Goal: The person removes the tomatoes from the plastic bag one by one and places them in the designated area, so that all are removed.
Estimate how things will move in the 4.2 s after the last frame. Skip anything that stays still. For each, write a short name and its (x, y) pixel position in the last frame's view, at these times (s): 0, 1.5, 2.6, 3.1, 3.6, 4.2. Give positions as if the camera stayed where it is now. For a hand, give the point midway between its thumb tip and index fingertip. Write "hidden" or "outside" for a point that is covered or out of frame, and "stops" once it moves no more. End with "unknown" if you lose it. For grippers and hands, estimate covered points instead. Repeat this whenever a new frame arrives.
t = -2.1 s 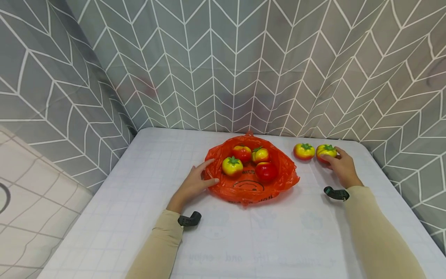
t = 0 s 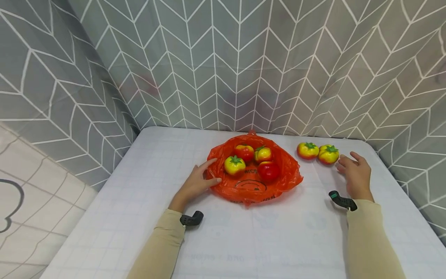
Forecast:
right hand: (347, 153) (300, 148) (275, 163) (272, 166) stops

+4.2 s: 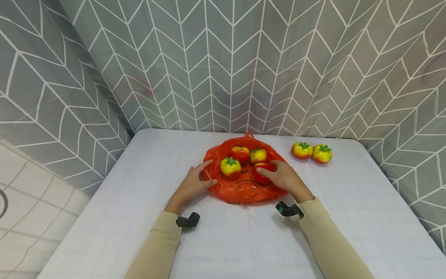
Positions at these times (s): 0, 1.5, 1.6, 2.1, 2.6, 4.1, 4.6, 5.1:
red-yellow tomato with green stem: (263, 172) (275, 164) (275, 164) (279, 161) (280, 160) (311, 162) stops
right hand: (265, 168) (275, 164) (275, 163) (279, 158) (284, 153) (316, 158) (319, 158) (319, 161)

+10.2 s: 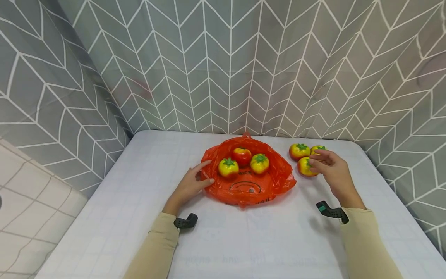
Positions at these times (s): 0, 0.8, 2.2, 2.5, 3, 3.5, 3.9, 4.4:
mostly yellow tomato with green stem: (259, 164) (259, 164) (259, 163) (258, 164) (258, 164) (261, 160) (264, 157) (269, 150)
right hand: (313, 155) (274, 151) (260, 158) (259, 159) (258, 162) (261, 157) (264, 152) (271, 146)

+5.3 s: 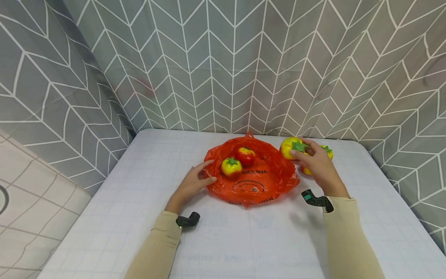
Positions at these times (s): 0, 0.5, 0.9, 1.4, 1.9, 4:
mostly yellow tomato with green stem: (292, 149) (298, 151) (306, 152) (315, 154) (328, 153) (339, 169)
right hand: (296, 144) (303, 146) (310, 148) (320, 150) (334, 149) (347, 167)

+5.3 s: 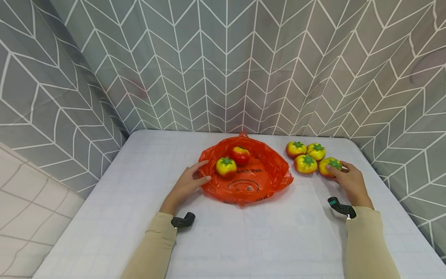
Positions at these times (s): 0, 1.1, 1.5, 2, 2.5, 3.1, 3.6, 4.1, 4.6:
right hand: (337, 164) (335, 164) (336, 164) (336, 164) (336, 164) (341, 163) (347, 158) (336, 149) (306, 146)

